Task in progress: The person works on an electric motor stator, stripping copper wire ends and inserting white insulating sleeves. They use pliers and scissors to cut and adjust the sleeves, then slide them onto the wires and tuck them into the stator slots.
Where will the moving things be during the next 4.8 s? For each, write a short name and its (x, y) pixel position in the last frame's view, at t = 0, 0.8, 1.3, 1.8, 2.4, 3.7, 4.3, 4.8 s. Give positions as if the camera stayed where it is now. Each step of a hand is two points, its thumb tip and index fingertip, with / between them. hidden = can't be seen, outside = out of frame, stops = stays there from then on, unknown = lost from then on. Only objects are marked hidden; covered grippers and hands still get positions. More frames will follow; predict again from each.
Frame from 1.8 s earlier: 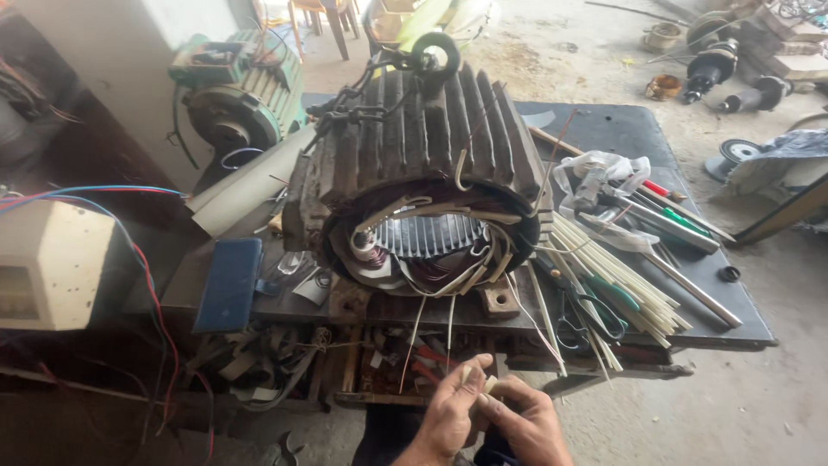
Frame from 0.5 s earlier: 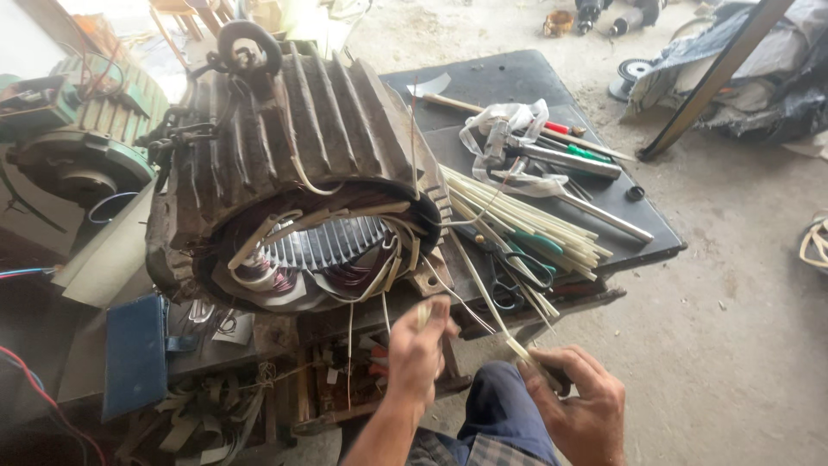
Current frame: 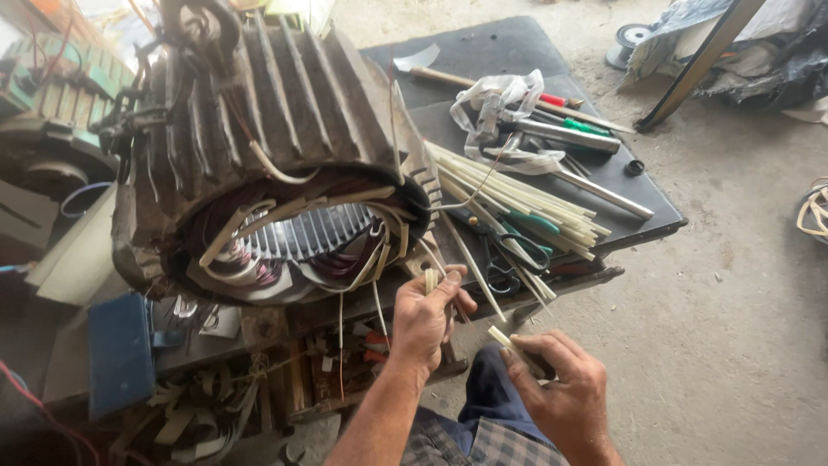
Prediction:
short white insulating sleeve: (499, 338) (493, 327) (455, 299) (446, 285) (428, 265) stops
short white insulating sleeve: (433, 280) (445, 289) (410, 301) (403, 337) (389, 401) (456, 382) (418, 343) (395, 312)
short white insulating sleeve: (428, 281) (439, 291) (404, 303) (396, 340) (367, 370) (391, 334) (376, 333) (369, 335)
copper lead wire with white covering: (446, 276) (458, 290) (437, 272) (432, 266) (463, 313) (456, 294) stops
copper lead wire with white covering: (379, 311) (379, 311) (379, 311) (379, 311) (379, 311) (408, 323) (397, 315) (408, 346)
left hand: (455, 273)/(467, 274) (467, 281)/(474, 293) (420, 294)/(437, 298) (414, 329)/(431, 339) (375, 355)/(397, 347) (412, 318)/(420, 332) (390, 318)/(408, 322) (378, 323)/(396, 319)
right hand: (506, 354)/(513, 344) (499, 346)/(505, 335) (457, 311)/(461, 311) (446, 289)/(447, 297) (444, 342)/(439, 348) (468, 399)/(470, 399) (425, 360)/(424, 364) (400, 314)/(396, 324)

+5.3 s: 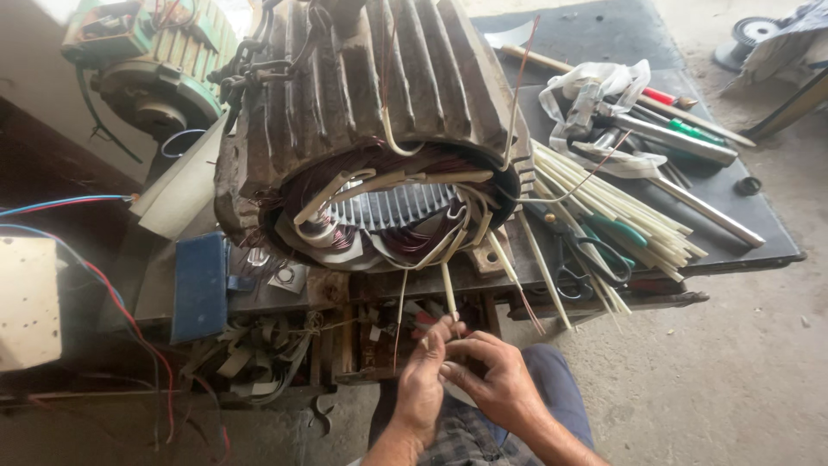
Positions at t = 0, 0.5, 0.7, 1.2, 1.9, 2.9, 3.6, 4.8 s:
short white insulating sleeve: (427, 345) (431, 373) (458, 374) (467, 385) (463, 389) (421, 326) (415, 309) (427, 297)
copper lead wire with white covering: (521, 293) (521, 293) (521, 293) (521, 293) (521, 293) (521, 293) (511, 303) (504, 290)
copper lead wire with white covering: (400, 316) (400, 316) (402, 323) (428, 314) (424, 318) (412, 296) (424, 351) (454, 339)
left hand: (424, 331)/(453, 323) (413, 367)/(439, 351) (382, 353)/(406, 350) (437, 323)/(450, 328) (431, 325)/(444, 328) (414, 307)/(412, 302) (402, 335)/(405, 315) (448, 327)/(451, 311)
right hand: (444, 369)/(446, 358) (436, 397)/(433, 392) (459, 399)/(455, 390) (473, 409)/(474, 399) (468, 412)/(469, 402) (428, 361)/(432, 339) (517, 315)/(520, 300) (499, 305)/(497, 291)

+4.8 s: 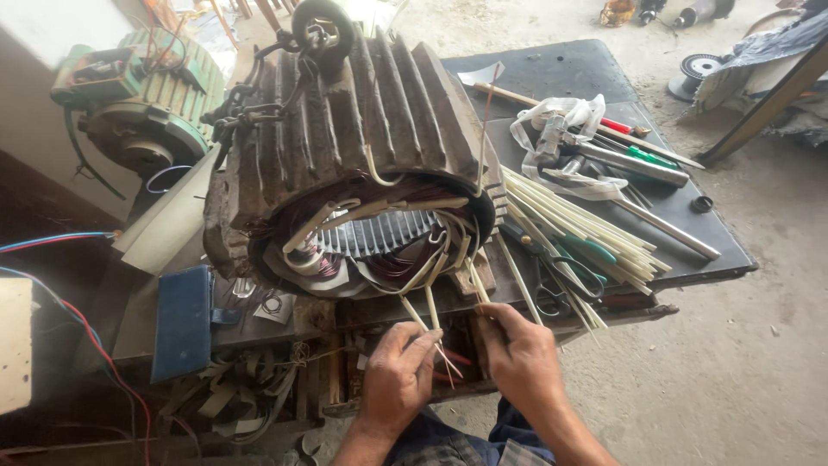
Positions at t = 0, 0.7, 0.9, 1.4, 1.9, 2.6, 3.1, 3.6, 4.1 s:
short white insulating sleeve: (479, 285) (488, 299) (488, 299) (516, 307) (496, 314) (499, 310) (490, 280) (486, 270) (479, 270)
short white insulating sleeve: (432, 309) (419, 303) (424, 306) hidden hidden hidden hidden (439, 325) (431, 316)
copper lead wire with white covering: (488, 306) hidden hidden hidden hidden hidden hidden (510, 296) (505, 298)
copper lead wire with white covering: (441, 348) (422, 344) (430, 347) hidden hidden (444, 356) (442, 365) (445, 354) (439, 356)
copper lead wire with white covering: (442, 355) (432, 358) (435, 352) (468, 304) (467, 302) (460, 319) (462, 325) (466, 324) (460, 330)
left hand: (436, 344)/(438, 328) (417, 341)/(419, 323) (424, 338)/(422, 319) (451, 303)/(446, 293) (451, 301)/(448, 290) (448, 310)/(447, 299) (447, 317)/(446, 304) (435, 324)/(451, 300) (389, 333)/(393, 293)
right hand: (484, 320)/(481, 307) (429, 299)/(420, 300) (439, 312)/(431, 299) (496, 302)/(492, 282) (462, 344)/(462, 314) (483, 327)/(509, 285) (499, 293)/(495, 273) (501, 296)/(490, 260) (489, 268)/(485, 263)

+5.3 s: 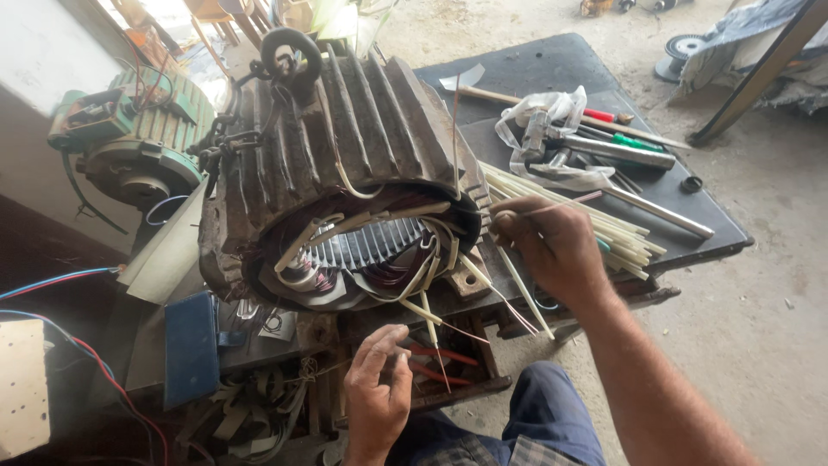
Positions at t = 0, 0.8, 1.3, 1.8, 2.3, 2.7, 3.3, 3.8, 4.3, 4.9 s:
short white insulating sleeve: (430, 321) (430, 321) (431, 319) (441, 297) (447, 310) (441, 304) stops
short white insulating sleeve: (420, 312) (399, 320) (398, 313) (402, 311) (407, 310) (408, 309) (407, 310) (412, 314) (409, 299) (448, 314)
copper lead wire with white covering: (505, 302) (497, 297) (485, 300) (494, 290) (499, 310) (498, 307) (508, 282) (499, 296) (499, 296) (471, 294)
copper lead wire with white covering: (440, 360) (440, 360) (446, 360) (472, 323) (479, 339) (470, 338) (470, 338) (470, 338) (470, 338) (480, 336)
copper lead wire with white covering: (459, 331) (413, 370) (432, 366) (447, 342) (451, 354) (451, 350) (455, 341) (446, 346) (458, 342) (471, 324)
copper lead wire with white covering: (530, 212) (531, 228) (531, 228) (531, 228) (531, 228) (531, 228) (531, 228) (531, 228) (535, 218) (483, 260)
left hand: (403, 355)/(406, 328) (424, 353)/(417, 350) (439, 335)/(430, 317) (461, 312)/(429, 304) (470, 321)/(443, 313) (444, 346)/(428, 319) (465, 349)/(442, 320) (434, 349)/(420, 323) (444, 329)/(436, 311) (448, 313)/(445, 301)
right hand: (497, 217)/(489, 213) (494, 294)/(488, 269) (476, 304)/(471, 282) (473, 288)/(471, 272) (490, 301)/(482, 280) (498, 306)/(493, 292) (495, 284)/(491, 274) (482, 327)/(487, 310) (536, 254)/(528, 236) (495, 282)/(485, 266)

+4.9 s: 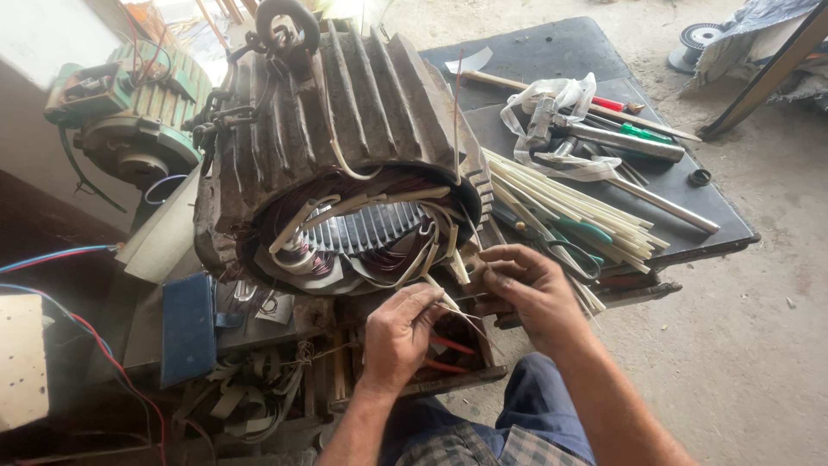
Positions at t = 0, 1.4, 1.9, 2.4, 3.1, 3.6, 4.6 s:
copper lead wire with white covering: (475, 329) (459, 328) (463, 350) (463, 338) (471, 347) (468, 351) (471, 337)
copper lead wire with white covering: (466, 316) (452, 329) (464, 309) hidden hidden hidden hidden
copper lead wire with white covering: (481, 252) (486, 267) (467, 266) (456, 272) (446, 272) (449, 264) (462, 263)
left hand: (443, 305)/(441, 292) (440, 311)/(440, 295) (444, 304)/(445, 291) (445, 284)/(438, 268) (426, 278)/(437, 265) (431, 275)/(439, 259) (436, 270)/(442, 260)
right hand: (492, 275)/(483, 259) (477, 291)/(468, 282) (479, 292)/(468, 282) (459, 293)/(450, 281) (454, 293)/(444, 280) (453, 274)/(440, 270) (462, 277)/(464, 263)

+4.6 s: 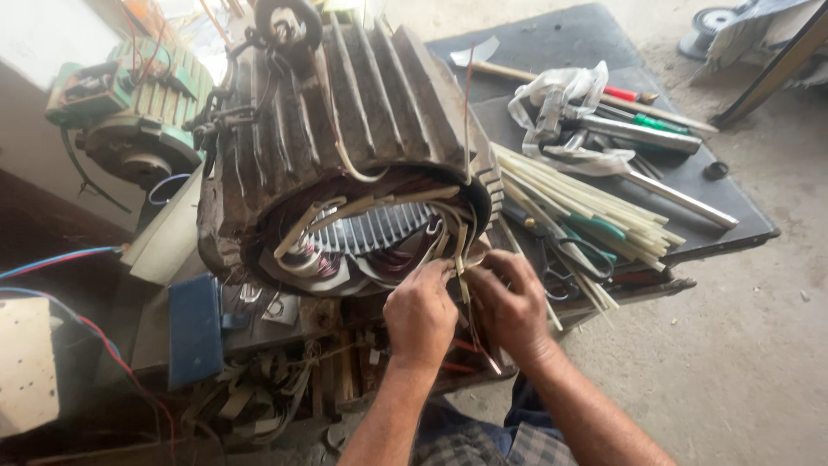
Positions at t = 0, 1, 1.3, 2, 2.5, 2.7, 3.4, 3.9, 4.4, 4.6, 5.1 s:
short white insulating sleeve: (464, 291) (468, 296) (469, 297) (458, 302) hidden hidden hidden (478, 324) (474, 319) (476, 324) (468, 323)
copper lead wire with white covering: (479, 340) (470, 352) (482, 340) (472, 343) (478, 343) (478, 345) (489, 348) (489, 358) (487, 356) (487, 359) (479, 357)
copper lead wire with white covering: (468, 264) (474, 266) (473, 276) (466, 274) (461, 272) (466, 273) (469, 272) (462, 275) (463, 281) (462, 278) (459, 287)
left hand: (442, 273)/(448, 262) (438, 280)/(453, 265) (441, 276)/(452, 270) (440, 279)/(452, 269) (444, 277)/(453, 270) (442, 277)/(452, 269) (442, 274)/(452, 268) (444, 278)/(452, 272) (442, 278)/(451, 271) (441, 278)/(451, 272) (460, 289)/(439, 276)
right hand: (469, 279)/(471, 265) (461, 272)/(459, 272) (478, 273)/(485, 269) (470, 275)/(465, 277) (465, 280)/(461, 273) (469, 274)/(462, 273) (470, 279)/(464, 274) (466, 289)/(466, 277) (480, 285)/(474, 273) (467, 290)/(465, 284) (475, 306)/(473, 294)

